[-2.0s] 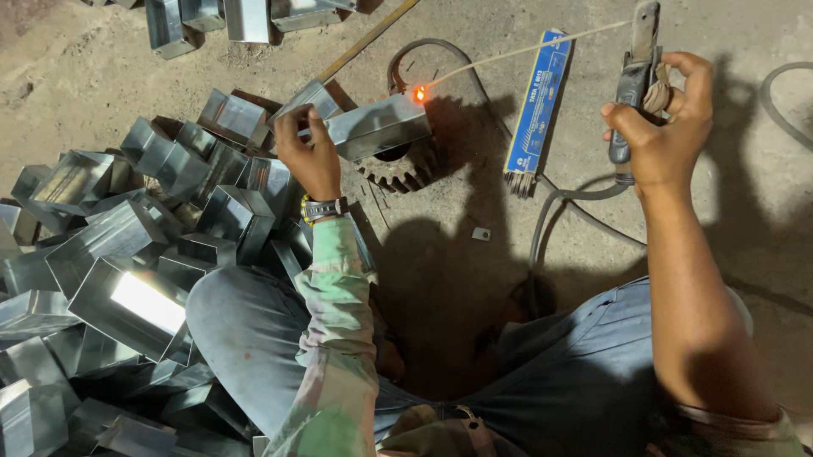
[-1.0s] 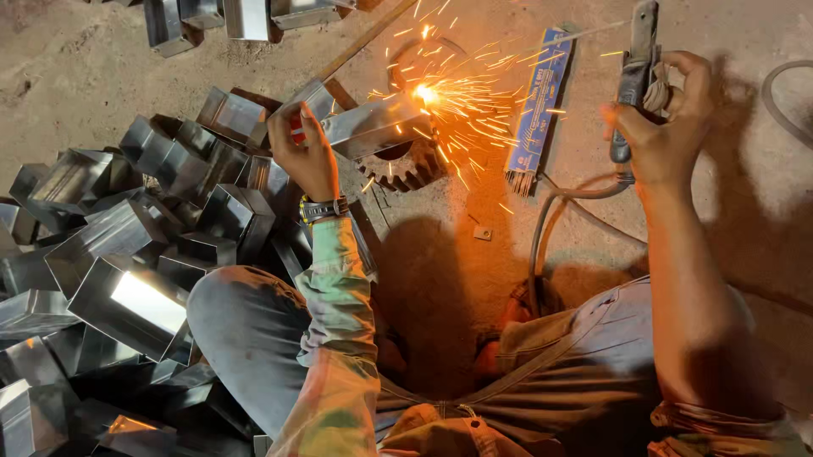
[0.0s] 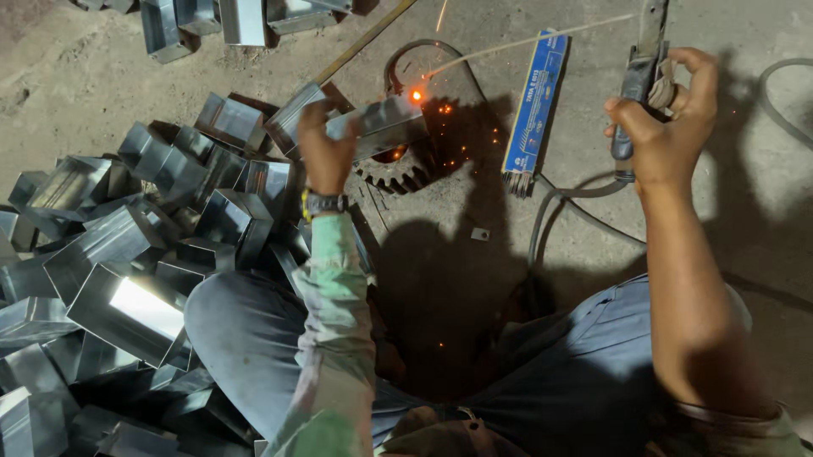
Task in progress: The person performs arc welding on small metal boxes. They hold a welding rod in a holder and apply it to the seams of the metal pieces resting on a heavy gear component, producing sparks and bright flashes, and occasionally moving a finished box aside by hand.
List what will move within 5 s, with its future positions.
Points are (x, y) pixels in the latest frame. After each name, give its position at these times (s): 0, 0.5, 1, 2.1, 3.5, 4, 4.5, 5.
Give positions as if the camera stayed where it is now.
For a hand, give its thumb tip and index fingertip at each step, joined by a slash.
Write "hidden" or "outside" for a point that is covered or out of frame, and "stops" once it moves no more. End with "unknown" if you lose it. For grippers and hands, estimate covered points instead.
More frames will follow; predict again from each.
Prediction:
electrode holder with welding rod: (636, 84) (650, 79) (636, 86) (629, 93) (644, 81) (623, 87) stops
small sheet-metal box: (375, 126) (378, 147) (372, 124) (368, 105) stops
left hand: (353, 119)/(335, 103) (391, 188)/(392, 175) (364, 114)/(365, 112) (304, 163)/(288, 171) (297, 171)/(284, 174) stops
right hand: (620, 105)/(663, 63) (629, 104)/(675, 59) (616, 110)/(659, 67) (615, 115)/(652, 68) (622, 109)/(662, 65) (607, 111)/(647, 64) stops

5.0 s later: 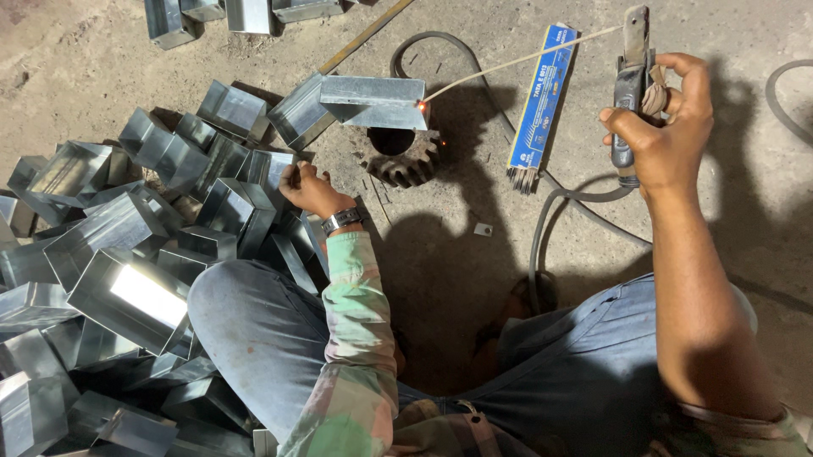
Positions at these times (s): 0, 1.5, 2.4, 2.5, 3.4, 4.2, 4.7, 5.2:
electrode holder with welding rod: (629, 89) (654, 86) (648, 95) (649, 94) (643, 92) (638, 93) (673, 84) (646, 86)
small sheet-metal box: (373, 102) (373, 102) (392, 121) (390, 121) (385, 119) (382, 125) (385, 122) (388, 120)
left hand: (305, 166)/(290, 167) (349, 94)/(354, 101) (382, 114)/(376, 103) (385, 121)/(378, 112) (355, 94)/(353, 94) (326, 86)/(322, 84) (355, 90)/(342, 75) (337, 85)/(330, 78)
right hand: (615, 115)/(654, 66) (635, 109)/(679, 63) (631, 117)/(671, 72) (631, 117)/(673, 71) (627, 116)/(669, 73) (621, 118)/(657, 77) (650, 103)/(698, 62) (628, 106)/(672, 62)

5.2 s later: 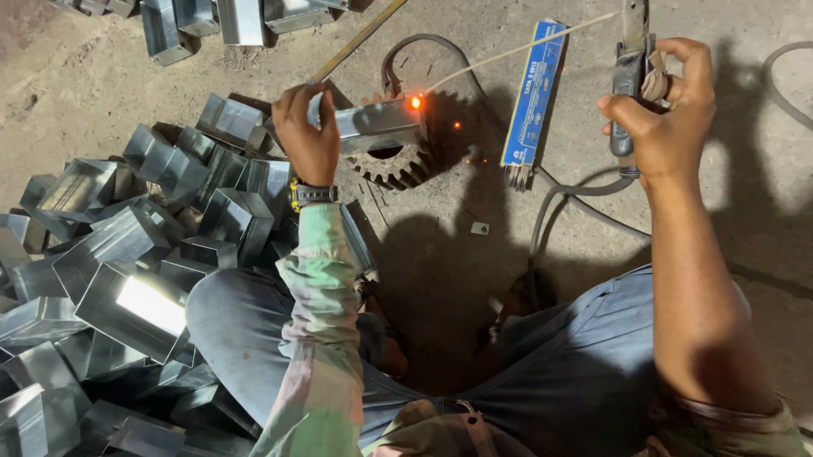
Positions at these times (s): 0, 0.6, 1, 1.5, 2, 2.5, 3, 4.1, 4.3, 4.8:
electrode holder with welding rod: (628, 79) (620, 80) (617, 80) (618, 78) (637, 78) (615, 86) (634, 78) (687, 78) (672, 73) (641, 73)
small sheet-metal box: (373, 126) (375, 125) (374, 125) (372, 123) (373, 127) (376, 127) (378, 127) outside stops
small sheet-metal box: (356, 241) (356, 241) (356, 241) (356, 241) (356, 241) (356, 241) (356, 241) (356, 241) (356, 241) (316, 259)
left hand: (326, 94)/(319, 87) (307, 93)/(304, 89) (308, 94)/(306, 91) (309, 101)/(302, 94) (314, 99)/(310, 92) (315, 99)/(312, 92) (334, 95)/(325, 86) outside (313, 134)/(281, 114) (331, 225)/(321, 227)
right hand: (611, 99)/(652, 53) (607, 105)/(646, 58) (602, 103)/(642, 58) (615, 109)/(631, 75) (619, 100)/(660, 53) (600, 112)/(637, 68) (619, 99)/(664, 55) (666, 97)/(716, 66) (651, 97)/(701, 64) (624, 90)/(670, 53)

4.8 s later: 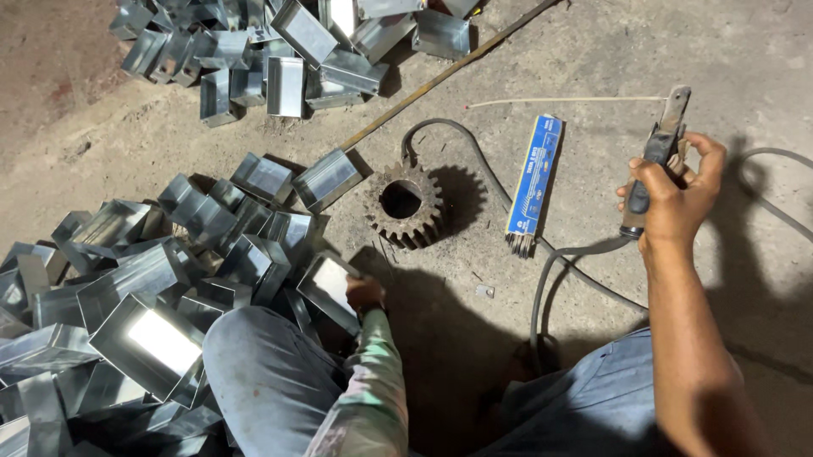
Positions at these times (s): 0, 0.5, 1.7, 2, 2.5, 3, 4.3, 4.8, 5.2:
electrode holder with welding rod: (656, 152) (644, 154) (614, 161) (617, 159) (616, 161) (654, 150) (631, 149) (622, 152) (618, 151)
small sheet-metal box: (332, 291) (382, 168) (394, 160) (394, 160) (394, 160) (399, 157) stops
left hand: (346, 259)/(335, 261) (393, 163)/(383, 157) (335, 218)/(325, 217) (335, 220)/(322, 219) (337, 219)/(330, 218) (367, 155)/(365, 158) (330, 208)/(320, 207) stops
right hand: (640, 165)/(682, 138) (627, 168)/(667, 136) (598, 176)/(633, 144) (606, 182)/(635, 145) (607, 180)/(634, 145) (640, 170)/(674, 135) (614, 171)/(650, 131) (608, 172)/(643, 136) (608, 173)/(640, 134)

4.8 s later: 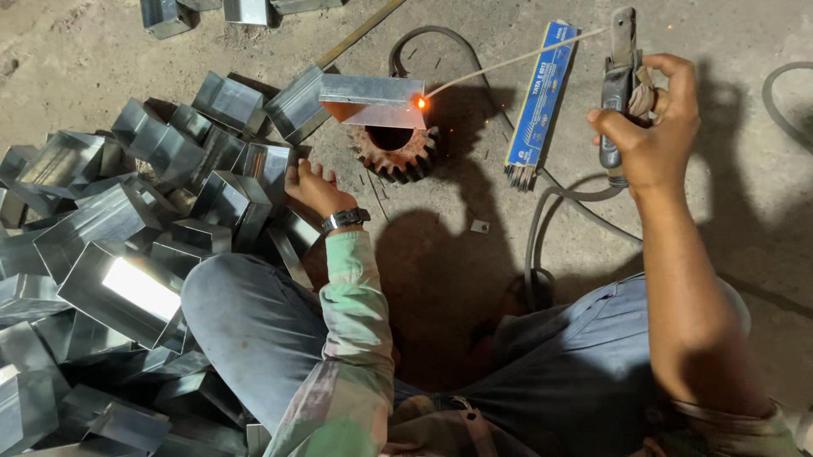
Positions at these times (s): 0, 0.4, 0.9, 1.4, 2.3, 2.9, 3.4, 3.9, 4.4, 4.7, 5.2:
electrode holder with welding rod: (616, 91) (613, 90) (615, 89) (632, 84) (616, 86) (615, 92) (609, 92) (623, 88) (609, 93) (609, 93) (619, 90)

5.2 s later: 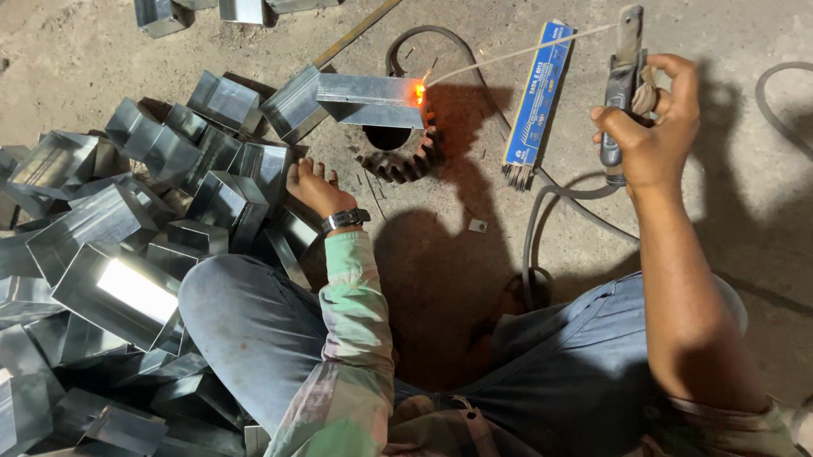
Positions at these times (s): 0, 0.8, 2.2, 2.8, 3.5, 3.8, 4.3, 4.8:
electrode holder with welding rod: (620, 89) (614, 93) (609, 93) (614, 92) (661, 82) (647, 85) (629, 98) (616, 98)
small sheet-metal box: (371, 100) (371, 100) (371, 100) (371, 100) (365, 91) (387, 121) (390, 116) (379, 120)
left hand: (304, 161)/(296, 161) (303, 164)/(298, 162) (304, 161)/(296, 162) (304, 161)/(304, 156) (355, 70)/(346, 66) (385, 95)/(381, 92) (353, 97)/(348, 82) (288, 126)/(287, 121)
right hand: (605, 113)/(645, 67) (600, 118)/(632, 75) (597, 117)/(633, 70) (604, 115)/(645, 73) (642, 102)/(686, 68) (632, 106)/(675, 68) (613, 119)/(652, 76) (595, 119)/(638, 80)

